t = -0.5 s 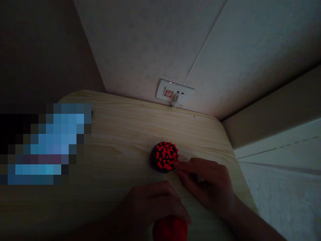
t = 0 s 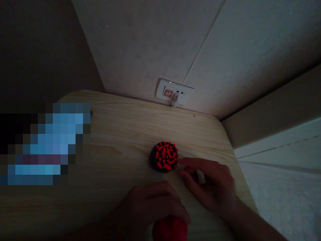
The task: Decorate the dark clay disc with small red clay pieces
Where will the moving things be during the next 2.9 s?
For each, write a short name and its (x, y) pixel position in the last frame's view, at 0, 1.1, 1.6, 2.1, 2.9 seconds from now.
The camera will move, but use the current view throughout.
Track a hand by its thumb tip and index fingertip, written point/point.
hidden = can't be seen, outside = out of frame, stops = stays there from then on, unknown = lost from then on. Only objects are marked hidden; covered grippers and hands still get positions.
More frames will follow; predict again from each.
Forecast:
large red clay lump: (170, 228) (166, 209) (167, 216) (166, 221) (149, 224)
left hand: outside/(190, 230) (176, 217)/(179, 195) (179, 221)/(188, 203) (181, 232)/(184, 205) (169, 232)/(161, 208)
right hand: (182, 171)/(176, 165) (184, 226)/(182, 206) (180, 212)/(181, 214) (178, 219)/(182, 218) (193, 201)/(207, 205)

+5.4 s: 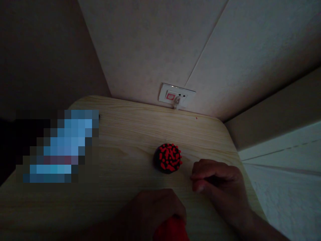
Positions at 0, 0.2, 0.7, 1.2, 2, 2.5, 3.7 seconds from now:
small red clay piece: (192, 178) (193, 172) (196, 185) (194, 169) (196, 180) (191, 170) (190, 171)
left hand: (179, 209)/(181, 226) (183, 224)/(186, 228) (181, 223)/(183, 229) (182, 222)/(182, 228) (182, 225)/(181, 230) (182, 221)/(182, 228) outside/(178, 230)
right hand: (190, 185)/(192, 181) (193, 170)/(187, 167) (183, 196)/(195, 188) (195, 168)/(186, 165) (188, 184)/(195, 187) (186, 176)/(190, 165) (189, 172)/(184, 168)

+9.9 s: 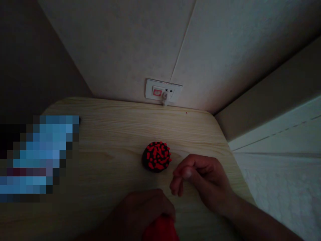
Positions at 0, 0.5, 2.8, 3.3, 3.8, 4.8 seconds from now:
small red clay piece: (181, 172) (177, 176) (178, 180) (181, 193) (181, 181) (186, 175)
left hand: (175, 235)/(170, 224) (169, 223)/(170, 226) (169, 219)/(172, 223) unknown
right hand: (180, 169)/(175, 180) (171, 186)/(172, 177) (177, 180)/(169, 180) (172, 212)/(180, 196) (178, 181)/(172, 200) (180, 173)/(178, 197)

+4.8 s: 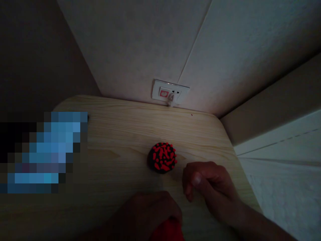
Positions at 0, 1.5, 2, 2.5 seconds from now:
small red clay piece: (193, 177) (180, 179) (186, 189) (184, 185)
left hand: outside/(177, 231) (177, 221)/(177, 228) (180, 227)/(179, 226) (176, 221)/(179, 227)
right hand: (187, 175)/(184, 199) (181, 179)/(175, 180) (174, 203)/(182, 193) (176, 198)/(184, 187)

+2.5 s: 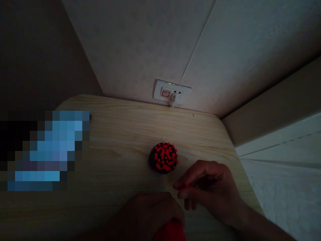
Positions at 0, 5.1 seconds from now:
small red clay piece: (186, 185) (164, 171)
right hand: (178, 199)/(186, 187) (171, 174)/(164, 174)

